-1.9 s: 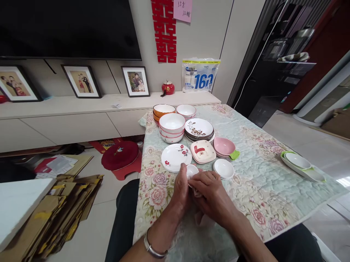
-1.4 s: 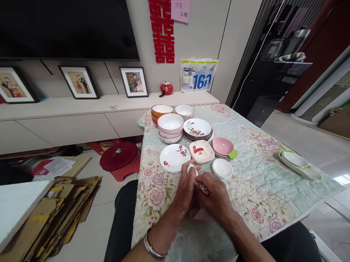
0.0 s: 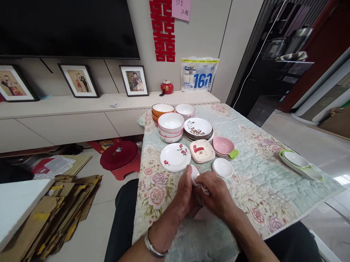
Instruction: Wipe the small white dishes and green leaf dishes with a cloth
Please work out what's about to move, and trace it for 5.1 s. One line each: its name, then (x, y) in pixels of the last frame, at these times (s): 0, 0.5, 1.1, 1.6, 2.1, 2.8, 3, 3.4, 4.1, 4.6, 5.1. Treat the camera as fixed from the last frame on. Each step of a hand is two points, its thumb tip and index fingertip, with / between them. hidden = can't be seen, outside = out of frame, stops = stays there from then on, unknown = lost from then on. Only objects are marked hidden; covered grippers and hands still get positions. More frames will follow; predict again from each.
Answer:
small white dish: (194, 175) (194, 172) (194, 174) (196, 177) (197, 179) (199, 181) (200, 179) hidden hidden hidden hidden
pale pink cloth: (202, 202) (203, 202) (202, 200) (200, 195) (204, 200) (207, 196) (210, 194) (209, 192) (213, 189) (211, 194) (209, 196)
left hand: (190, 164)/(199, 168) (202, 170)/(199, 166) (195, 167)/(197, 165) (195, 166)/(200, 176) (200, 171)/(205, 176) (209, 192)/(211, 183) (208, 189)/(212, 173) (211, 188)/(214, 173) (214, 187)/(213, 174) (210, 186)/(214, 171) (208, 185)/(212, 181)
right hand: (199, 185)/(195, 186) (201, 182)/(200, 185) (199, 185)/(196, 184) (203, 185)/(194, 184) (205, 179)/(204, 181) (207, 174)/(200, 172) (210, 171)/(205, 171) (212, 175)/(204, 175) (222, 170)/(218, 173) (213, 174)/(206, 173) (208, 177)/(201, 174)

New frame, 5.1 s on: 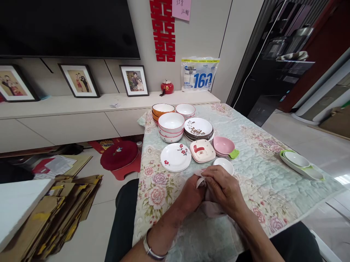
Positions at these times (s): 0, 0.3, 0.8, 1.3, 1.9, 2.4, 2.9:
left hand: (209, 185)/(212, 181) (207, 185)/(207, 168) (205, 180)/(204, 163) (198, 179)/(202, 165) (202, 177)/(206, 172) (199, 176)/(204, 171) (198, 175)/(201, 175)

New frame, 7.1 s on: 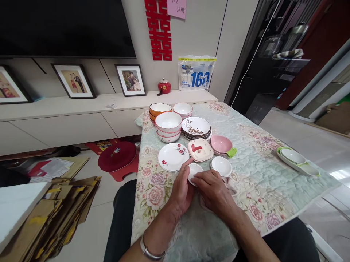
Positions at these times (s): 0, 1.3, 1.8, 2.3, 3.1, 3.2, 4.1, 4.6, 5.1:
small white dish: (195, 174) (203, 178) (202, 181) (206, 181) (209, 180) (209, 179) (207, 179) (208, 180) (205, 182)
pale pink cloth: (228, 186) (212, 197) (210, 200) (215, 197) (217, 197) (217, 197) (214, 197) (214, 197) (210, 202)
left hand: (191, 165)/(194, 159) (211, 184)/(208, 183) (214, 185)/(212, 181) (217, 190)/(208, 187) (215, 189)/(212, 185) (214, 188)/(210, 184) (214, 187)/(210, 185) (213, 188)/(209, 184) (215, 186)/(213, 188)
right hand: (200, 185)/(190, 181) (211, 173)/(202, 168) (207, 178)/(197, 172) (216, 170)/(210, 176) (221, 171)/(211, 175) (221, 169)/(212, 178) (216, 174)/(206, 171) (221, 174)/(209, 170) (210, 178)/(203, 175)

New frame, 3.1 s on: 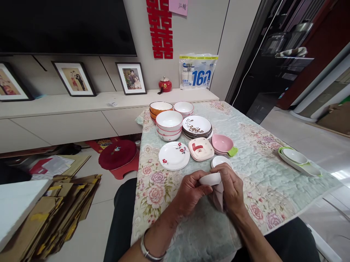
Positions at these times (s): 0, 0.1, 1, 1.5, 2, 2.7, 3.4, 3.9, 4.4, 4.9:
pale pink cloth: (218, 196) (218, 197) (215, 196) (215, 196) (211, 202) (213, 202) (214, 203) (217, 199) (216, 198) (214, 197)
left hand: (216, 189)/(213, 184) (215, 187)/(211, 183) (215, 186)/(211, 184) (214, 187)/(210, 183) (216, 185)/(214, 187) (217, 187)/(213, 186) (219, 192)/(215, 187) (217, 187)/(211, 183) (213, 182)/(206, 180) (211, 179)/(204, 177)
right hand: (223, 170)/(212, 174) (222, 169)/(213, 177) (217, 173)/(207, 170) (222, 173)/(210, 170) (211, 177)/(204, 174) (215, 174)/(207, 173) (213, 175)/(206, 174) (219, 171)/(209, 172) (220, 170)/(209, 173) (217, 171)/(207, 171)

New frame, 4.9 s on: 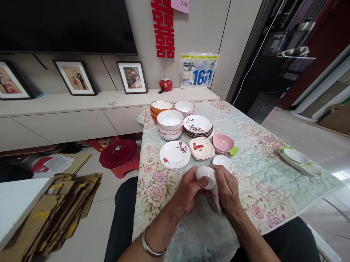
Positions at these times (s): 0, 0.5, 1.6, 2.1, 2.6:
small white dish: (206, 178) (206, 176) (201, 184) (197, 178) (203, 188)
pale pink cloth: (215, 196) (214, 195) (210, 191) (206, 185) (205, 178)
left hand: (212, 178)/(205, 177) (208, 172)/(204, 163) (203, 170)/(209, 171) (195, 164)/(200, 164) (207, 177)/(206, 173)
right hand: (218, 170)/(208, 171) (209, 173)/(206, 170) (210, 177)/(202, 164) (205, 178)/(198, 169) (205, 178)/(202, 180)

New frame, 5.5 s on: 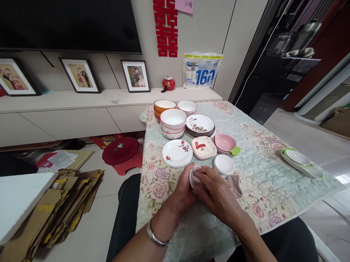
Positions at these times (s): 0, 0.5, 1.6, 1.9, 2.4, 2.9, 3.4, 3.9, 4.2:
small white dish: (195, 177) (196, 177) (203, 170) (202, 172) (203, 173) (203, 175) (202, 171) stops
pale pink cloth: (233, 185) (233, 186) (217, 183) (239, 184) (239, 184) stops
left hand: (197, 164)/(205, 169) (193, 163)/(206, 169) (210, 172)/(207, 166) (212, 177)/(206, 176) (212, 176)/(209, 176) (212, 178)/(210, 178) (214, 177)/(209, 169) (205, 168)/(203, 173) (204, 167)/(202, 172)
right hand: (196, 189)/(192, 179) (197, 187)/(194, 186) (215, 168)/(212, 166) (211, 172)/(206, 168) (214, 169)/(209, 164) (212, 171)/(208, 168) (209, 172)/(207, 171) (209, 172)/(206, 172) (206, 175)/(202, 176)

